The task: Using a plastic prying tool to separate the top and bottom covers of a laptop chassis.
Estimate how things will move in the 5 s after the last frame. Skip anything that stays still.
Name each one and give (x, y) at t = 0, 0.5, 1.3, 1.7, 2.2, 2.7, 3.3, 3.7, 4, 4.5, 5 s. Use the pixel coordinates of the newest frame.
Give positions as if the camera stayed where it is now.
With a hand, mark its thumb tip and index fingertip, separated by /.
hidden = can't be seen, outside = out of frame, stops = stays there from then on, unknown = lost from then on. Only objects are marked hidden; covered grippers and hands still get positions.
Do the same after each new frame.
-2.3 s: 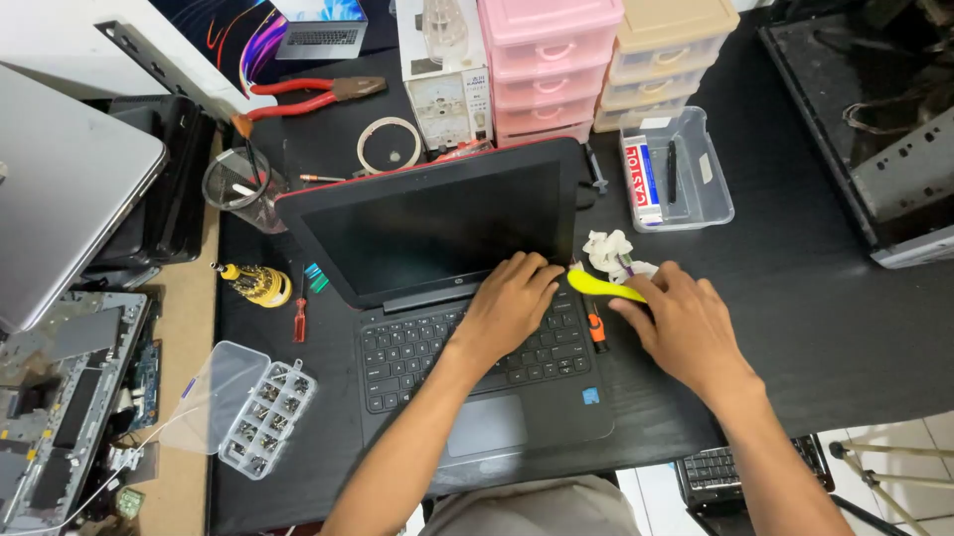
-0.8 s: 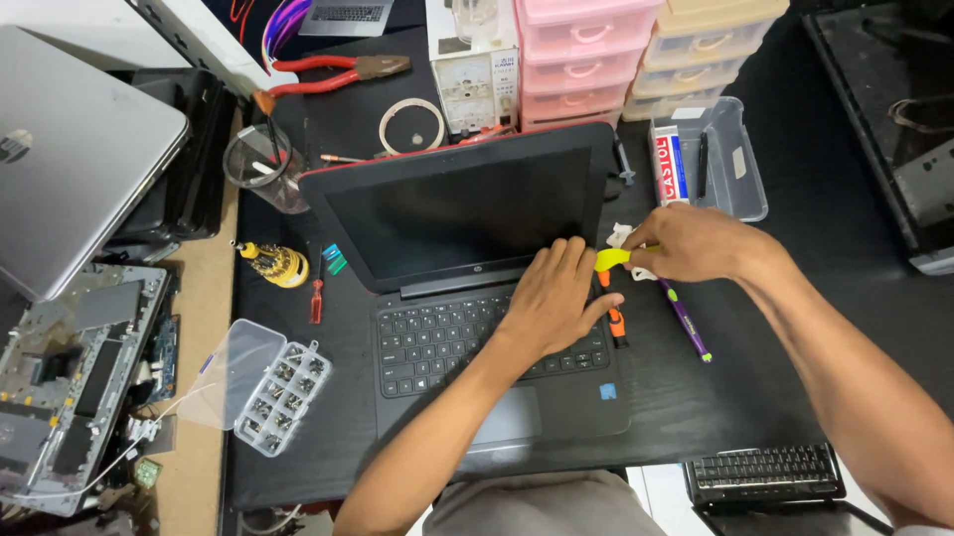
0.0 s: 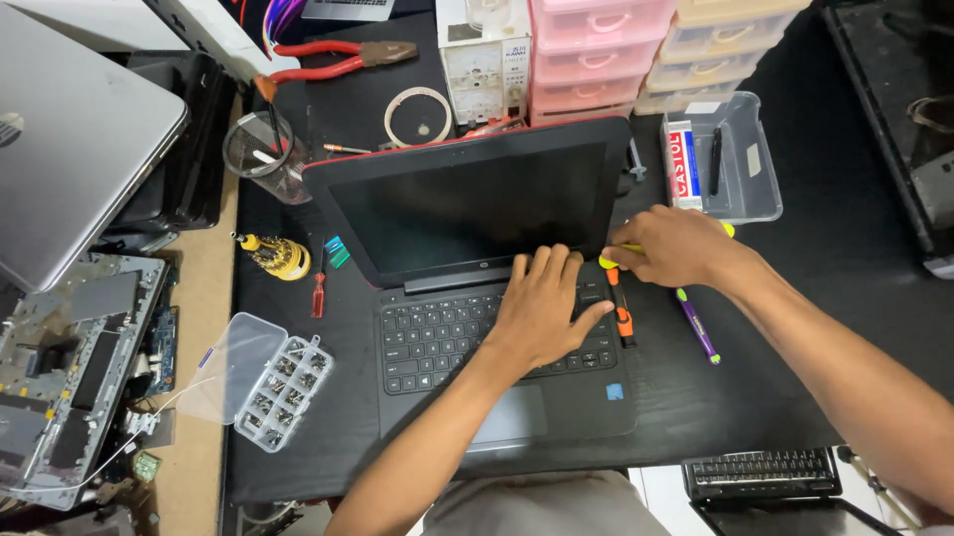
yellow plastic pry tool: (665, 244) (648, 247) (659, 267) (662, 274) (664, 285) (650, 254) (657, 246) (656, 256) (660, 258) (655, 267) (669, 274)
left hand: (609, 306)/(579, 264) (610, 304)/(579, 262) (579, 290)/(576, 267) (579, 292)/(577, 268) (579, 293)/(578, 265) (579, 288)/(576, 264) (581, 293)/(574, 264) stops
right hand: (612, 259)/(615, 264) (603, 256)/(616, 273) (620, 265)/(638, 293) (623, 265)/(637, 298) (623, 276)/(635, 306) (603, 253)/(630, 277) (599, 260)/(620, 253) (600, 257)/(626, 267) (596, 253)/(627, 268) (595, 250)/(621, 280) (620, 275)/(632, 278)

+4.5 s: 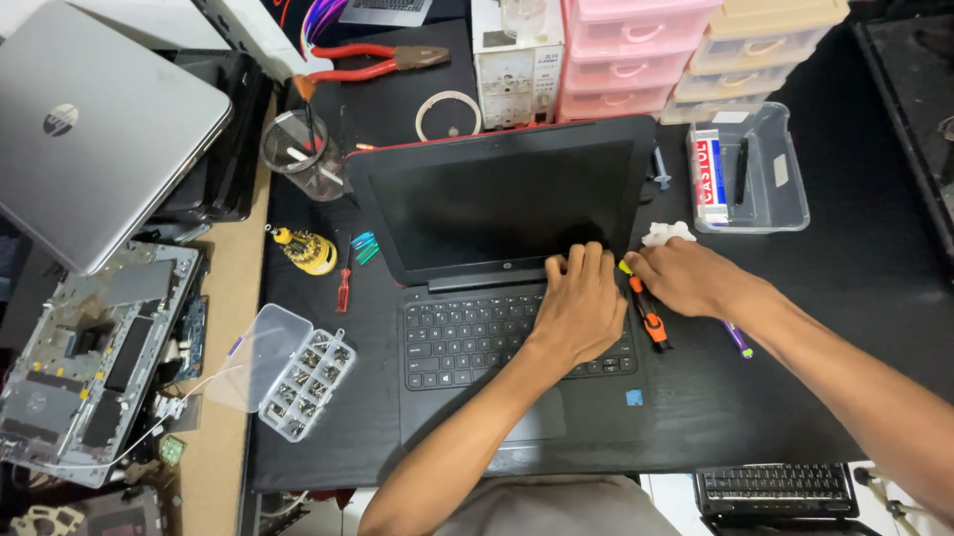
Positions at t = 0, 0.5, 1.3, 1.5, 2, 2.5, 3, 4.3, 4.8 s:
yellow plastic pry tool: (681, 274) (696, 281) (701, 312) (703, 311) (688, 325) (661, 351) (679, 336) (701, 282) (692, 277)
left hand: (613, 295)/(608, 262) (612, 298)/(610, 267) (609, 295)/(611, 271) (621, 302)/(628, 268) (624, 292)/(645, 275) (623, 292)/(636, 282) (624, 299)/(651, 279) (622, 307)/(634, 284) (624, 308)/(636, 280)
right hand: (622, 255)/(646, 286) (646, 280)/(658, 283) (655, 296)/(658, 306) (656, 298)/(656, 297) (653, 303)/(647, 298) (686, 380)/(681, 349) (685, 350)/(684, 342) (669, 286)/(686, 277) (655, 277)/(659, 279)

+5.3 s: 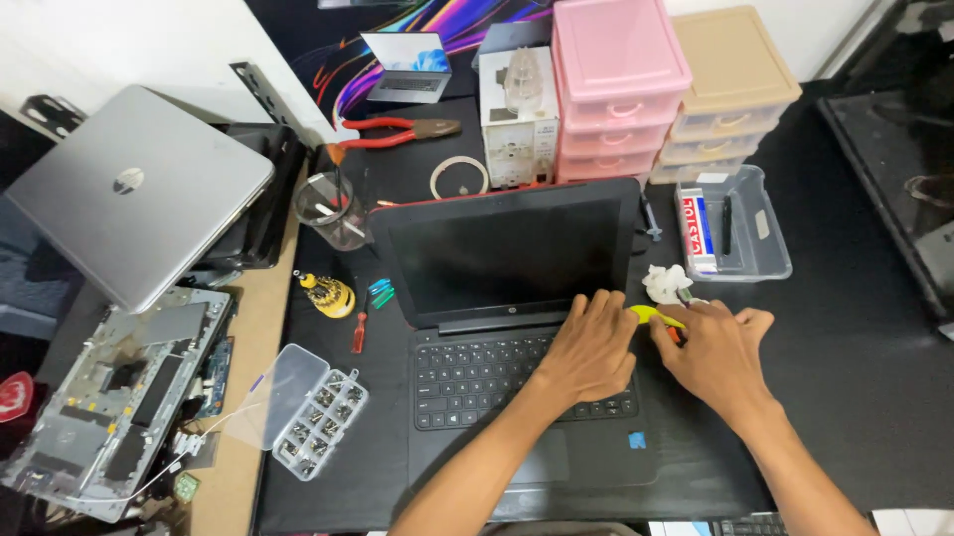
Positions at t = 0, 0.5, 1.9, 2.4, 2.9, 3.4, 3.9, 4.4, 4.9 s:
yellow plastic pry tool: (684, 325) (685, 322) (698, 385) (696, 383) (699, 382) (712, 400) (719, 392) (712, 386) (729, 432)
left hand: (621, 347)/(630, 325) (625, 349)/(631, 326) (647, 347)/(645, 326) (649, 346)/(637, 333) (651, 349)/(635, 337) (640, 350)/(629, 339) (640, 353)/(629, 347) (641, 357)/(629, 351) (644, 351)/(629, 343)
right hand: (651, 322)/(653, 323) (648, 325)/(653, 328) (649, 375)/(666, 386) (660, 375)/(668, 387) (665, 376)/(672, 385) (701, 395)/(702, 423) (673, 386)/(689, 395) (669, 387)/(670, 395) (681, 424)/(681, 444)

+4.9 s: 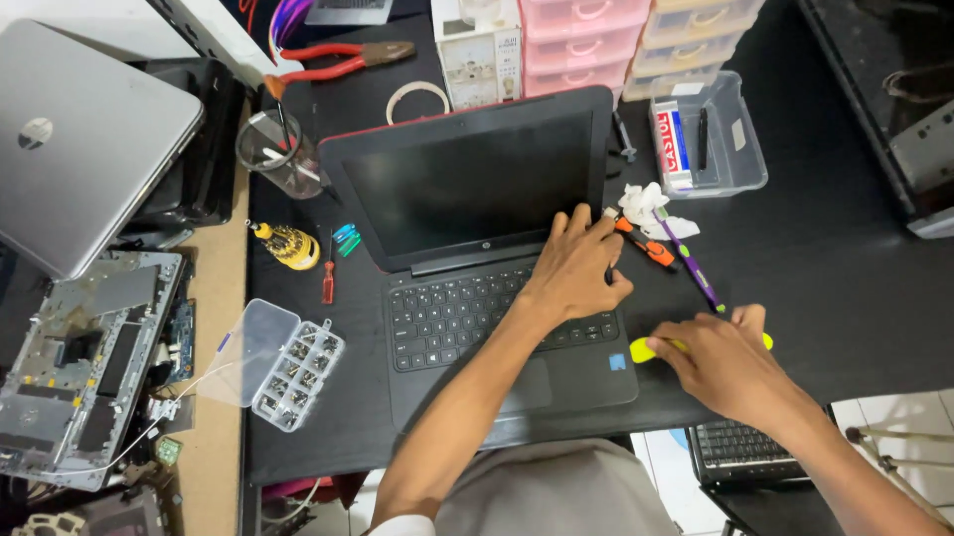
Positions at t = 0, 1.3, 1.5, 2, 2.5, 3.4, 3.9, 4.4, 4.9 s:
yellow plastic pry tool: (701, 345) (701, 403) (677, 427) (637, 469) (597, 474) (597, 481) (599, 484) (576, 484) (607, 488)
left hand: (617, 274)/(603, 267) (625, 415)/(629, 367) (623, 412)/(628, 369) (625, 425)/(627, 370) (626, 418)/(627, 372) (633, 415)/(627, 373) stops
right hand: (654, 342)/(655, 362) (654, 392)/(662, 400) (649, 408)/(656, 410) (626, 425)/(631, 447) (587, 424)/(582, 454) (585, 427)/(585, 467) (583, 429)/(586, 470) (558, 426)/(559, 467) (591, 430)/(595, 476)

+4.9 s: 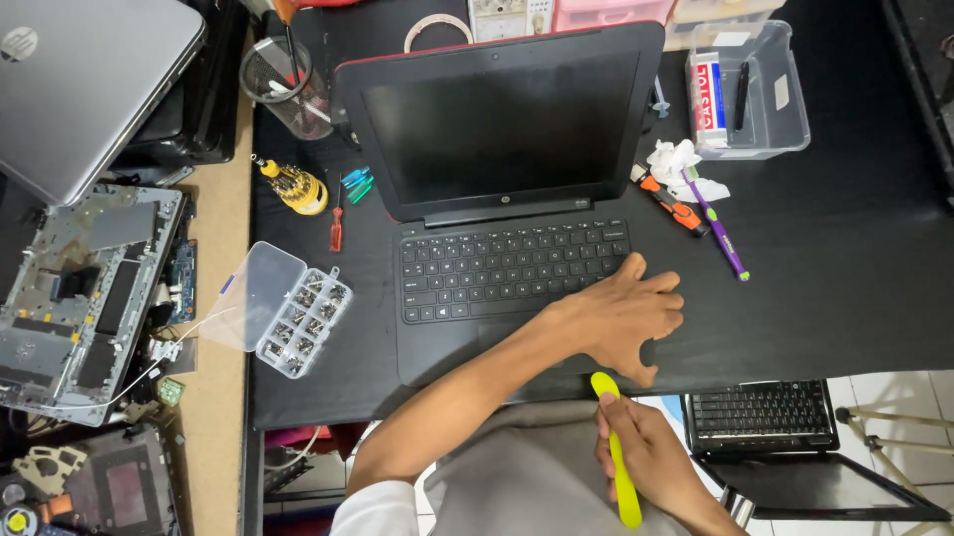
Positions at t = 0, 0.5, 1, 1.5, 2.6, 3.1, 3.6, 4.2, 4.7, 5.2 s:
yellow plastic pry tool: (617, 450) (616, 444) (598, 438) (604, 443) (602, 430) (589, 435) (579, 434) (586, 435) (594, 427) (593, 435)
left hand: (653, 381)/(642, 339) (653, 381)/(643, 338) (651, 378)/(642, 338) (653, 375)/(640, 336) (648, 374)/(654, 322) (515, 385)/(477, 305) (520, 386)/(484, 310) (518, 384)/(483, 307) (528, 393)/(514, 340) (532, 379)/(526, 358)
right hand: (604, 393)/(605, 438) (604, 387)/(603, 429) (593, 393)/(587, 429) (595, 385)/(590, 429) (584, 381)/(591, 422) (577, 388)/(577, 431) (565, 386)/(568, 432) (569, 379)/(577, 428) (564, 375)/(576, 408) (566, 374)/(580, 418)

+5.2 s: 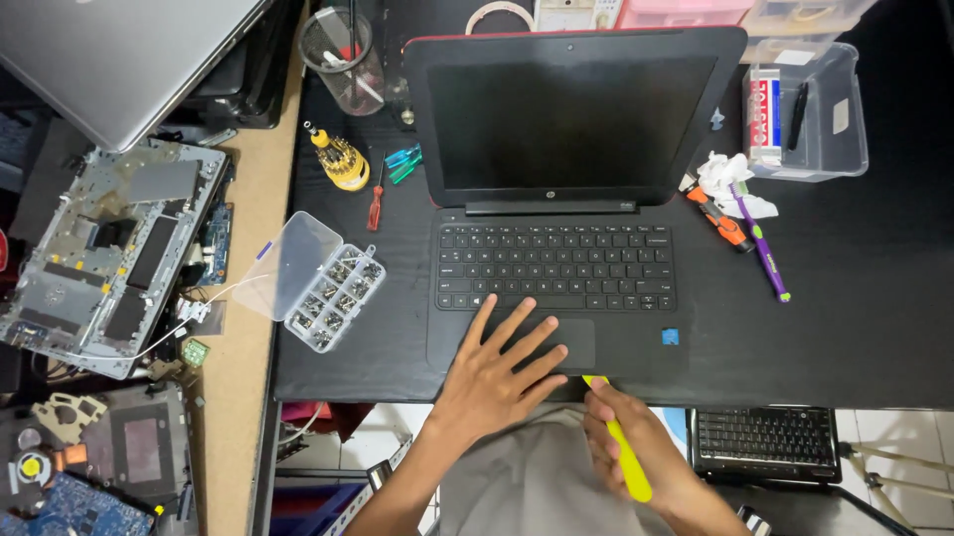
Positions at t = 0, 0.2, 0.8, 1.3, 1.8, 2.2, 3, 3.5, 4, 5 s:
yellow plastic pry tool: (619, 439) (599, 443) (596, 438) (582, 436) (568, 439) (574, 433) (534, 436) (468, 435) (417, 422) (669, 311)
left hand: (567, 376)/(563, 354) (571, 374)/(569, 353) (568, 375)/(560, 349) (548, 375)/(554, 351) (538, 377)/(555, 353) (515, 370)/(519, 331) (504, 371)/(511, 345) (457, 376)/(463, 304) (407, 360)/(412, 330) (417, 344)/(425, 331)
right hand: (595, 376)/(607, 421) (588, 380)/(588, 425) (581, 375)/(581, 421) (564, 372)/(567, 418) (554, 376)/(556, 425) (550, 372)/(561, 417) (511, 376)/(515, 424) (455, 372)/(454, 423) (422, 365)/(409, 410) (674, 277)/(638, 304)

